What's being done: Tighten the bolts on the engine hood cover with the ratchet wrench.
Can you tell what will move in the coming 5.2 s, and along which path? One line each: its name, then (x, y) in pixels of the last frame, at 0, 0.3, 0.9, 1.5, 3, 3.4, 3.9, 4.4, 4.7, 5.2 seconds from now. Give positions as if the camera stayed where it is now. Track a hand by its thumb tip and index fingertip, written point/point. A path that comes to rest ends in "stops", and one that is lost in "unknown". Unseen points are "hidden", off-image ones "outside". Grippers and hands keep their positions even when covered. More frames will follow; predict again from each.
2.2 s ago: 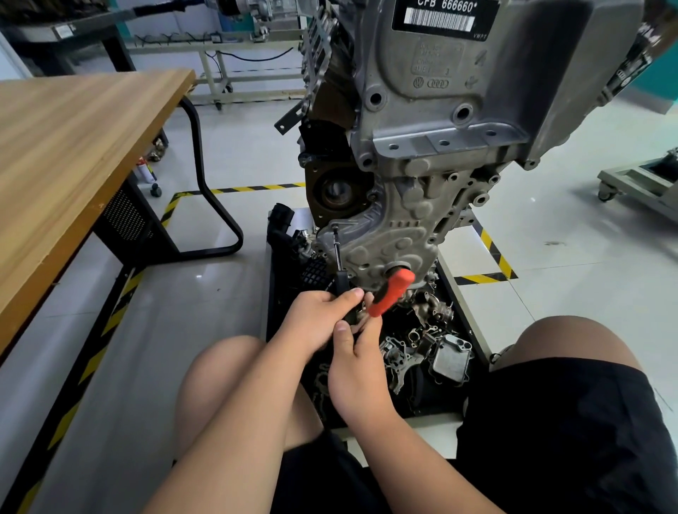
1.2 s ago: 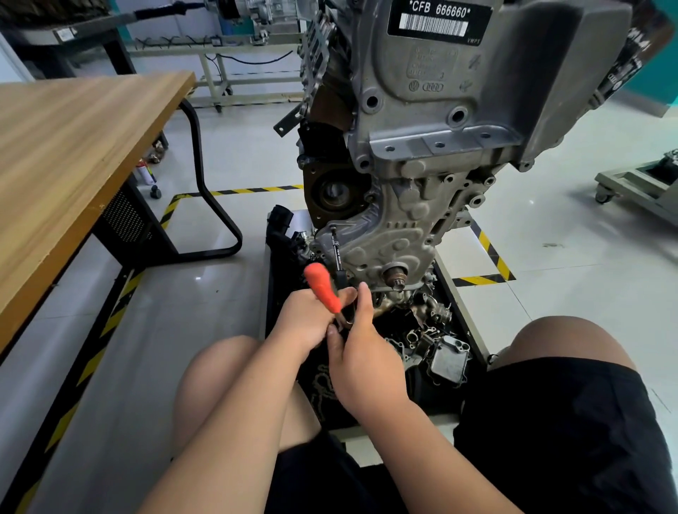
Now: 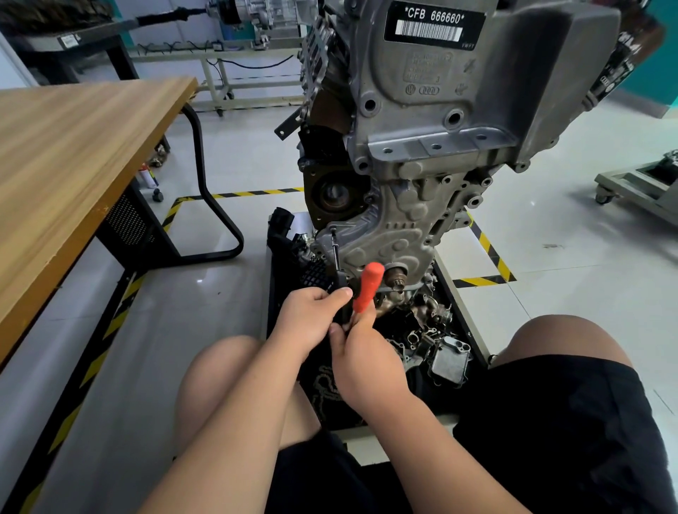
red-handled ratchet wrench with black extension: (360, 305) (378, 328) (379, 325) (356, 318) (378, 317) (357, 328) (350, 332) (378, 328) (356, 324) (376, 323)
left hand: (352, 290)/(327, 314) (346, 280)/(336, 315) (356, 290)/(336, 319) (350, 285)/(353, 310) (360, 295)/(341, 316) (352, 296)/(355, 320) (354, 298)/(343, 319) (361, 294)/(349, 318) stops
right hand: (335, 321)/(364, 291) (348, 317)/(334, 331) (350, 312)/(338, 314) (359, 314)/(348, 325) (341, 324)/(358, 293) (362, 319)/(345, 330) (354, 320)/(335, 323) (352, 320)/(365, 300) (361, 318)/(350, 327) (344, 325)/(364, 295)

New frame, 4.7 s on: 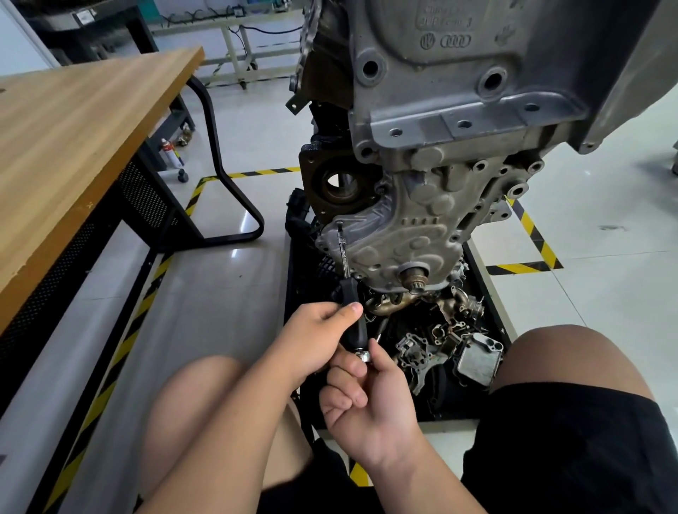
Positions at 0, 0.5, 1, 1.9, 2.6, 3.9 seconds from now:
red-handled ratchet wrench with black extension: (360, 343) (384, 341) (357, 341) (382, 345) (396, 348) (384, 338)
left hand: (358, 302)/(350, 336) (368, 305)/(353, 329) (356, 298)/(343, 332) (358, 294)/(353, 327) (361, 308)/(349, 330) (334, 297)/(340, 327)
right hand: (366, 336)/(349, 352) (345, 344)/(372, 307) (359, 337)/(344, 353) (348, 336)/(368, 308) (358, 339)/(357, 326) (351, 311)/(316, 336)

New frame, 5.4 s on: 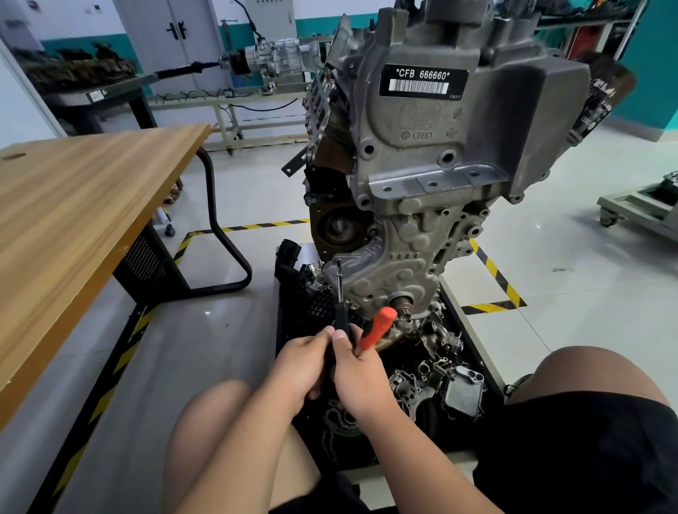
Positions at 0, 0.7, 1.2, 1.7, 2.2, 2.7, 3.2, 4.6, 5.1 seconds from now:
red-handled ratchet wrench with black extension: (363, 346) (380, 353) (375, 356) (381, 353) (386, 359) (384, 352) (383, 354) (399, 326) (430, 313)
left hand: (330, 326)/(337, 355) (348, 333)/(348, 361) (357, 335)/(345, 360) (357, 328)/(336, 357) (353, 324)/(350, 354) (348, 323)/(343, 356) (344, 323)/(349, 351) (389, 309)/(397, 314) (383, 294)/(393, 320)
right hand: (339, 329)/(330, 337) (356, 331)/(347, 339) (352, 352)/(341, 362) (359, 331)/(346, 377) (356, 334)/(343, 378) (353, 331)/(348, 376) (345, 332)/(341, 373) (392, 328)/(394, 310) (399, 293)/(383, 317)

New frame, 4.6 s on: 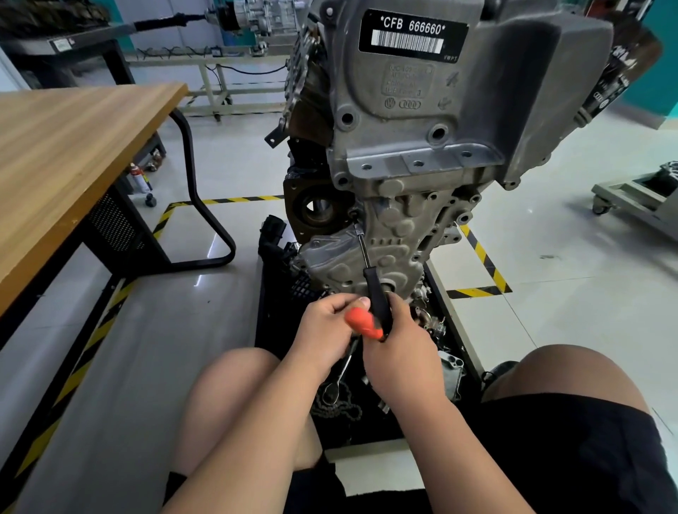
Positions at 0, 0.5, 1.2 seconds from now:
red-handled ratchet wrench with black extension: (375, 318) (408, 307) (382, 305)
left hand: (366, 299)/(374, 305) (360, 283)/(369, 312) (372, 254)/(386, 272)
right hand: (367, 321)/(371, 300) (375, 285)/(356, 310) (390, 301)/(375, 312)

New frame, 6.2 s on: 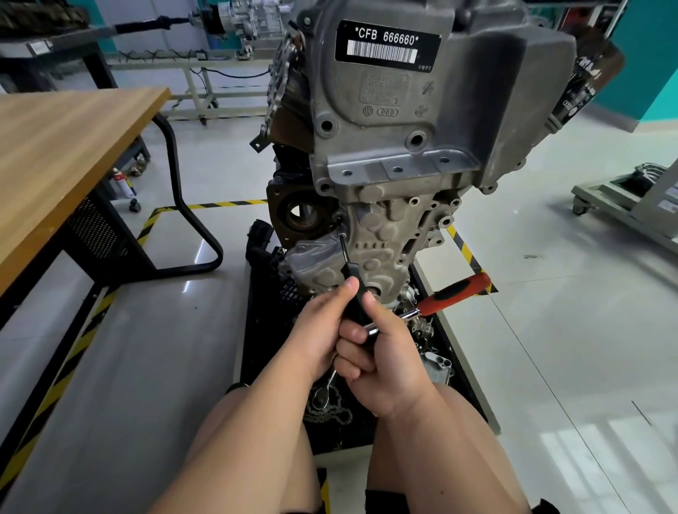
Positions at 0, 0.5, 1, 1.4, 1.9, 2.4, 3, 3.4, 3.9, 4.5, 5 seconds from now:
red-handled ratchet wrench with black extension: (403, 316) (380, 314) (373, 318) (423, 328) (410, 342) (384, 350) (344, 354) (361, 366) (335, 373) (313, 358) (316, 356)
small metal bolts: hidden hidden (328, 330) (309, 332) (297, 334) (283, 324) (271, 308) (280, 313) hidden hidden hidden
left hand: (358, 281)/(372, 300) (346, 277)/(359, 308) (332, 311)/(340, 307) (313, 306)/(322, 310) (297, 318)/(310, 311) (283, 313)/(285, 311) (274, 283)/(273, 297) (286, 300)/(279, 314) (297, 284)/(299, 295) (296, 283)/(298, 290) (299, 293)/(301, 285)

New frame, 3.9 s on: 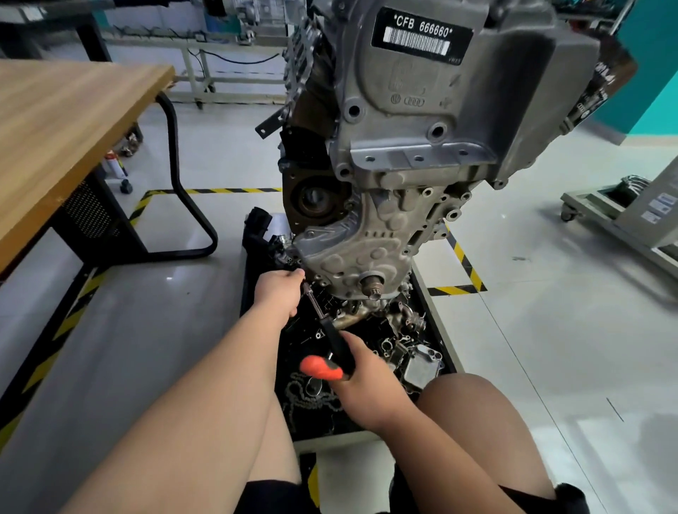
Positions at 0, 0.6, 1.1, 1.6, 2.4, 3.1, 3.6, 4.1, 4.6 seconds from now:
red-handled ratchet wrench with black extension: (341, 355) (320, 341) (321, 340) (337, 354) (326, 343) (356, 353) (314, 353) (348, 351) (325, 357)
left hand: (302, 270)/(305, 280) (300, 269)/(303, 276) (304, 279)/(305, 271) (312, 294)/(318, 313) (319, 298)/(308, 321) (322, 314)/(308, 337) (323, 318)/(310, 339) (321, 318)/(309, 341) (328, 316)/(315, 341)
right hand: (318, 366)/(328, 330) (304, 344)/(305, 324) (301, 346)/(302, 335) (312, 331)/(298, 332) (310, 338)/(312, 329) (328, 328)/(305, 358) (314, 368)/(326, 326) (326, 343)/(313, 349) (336, 340)/(307, 353)

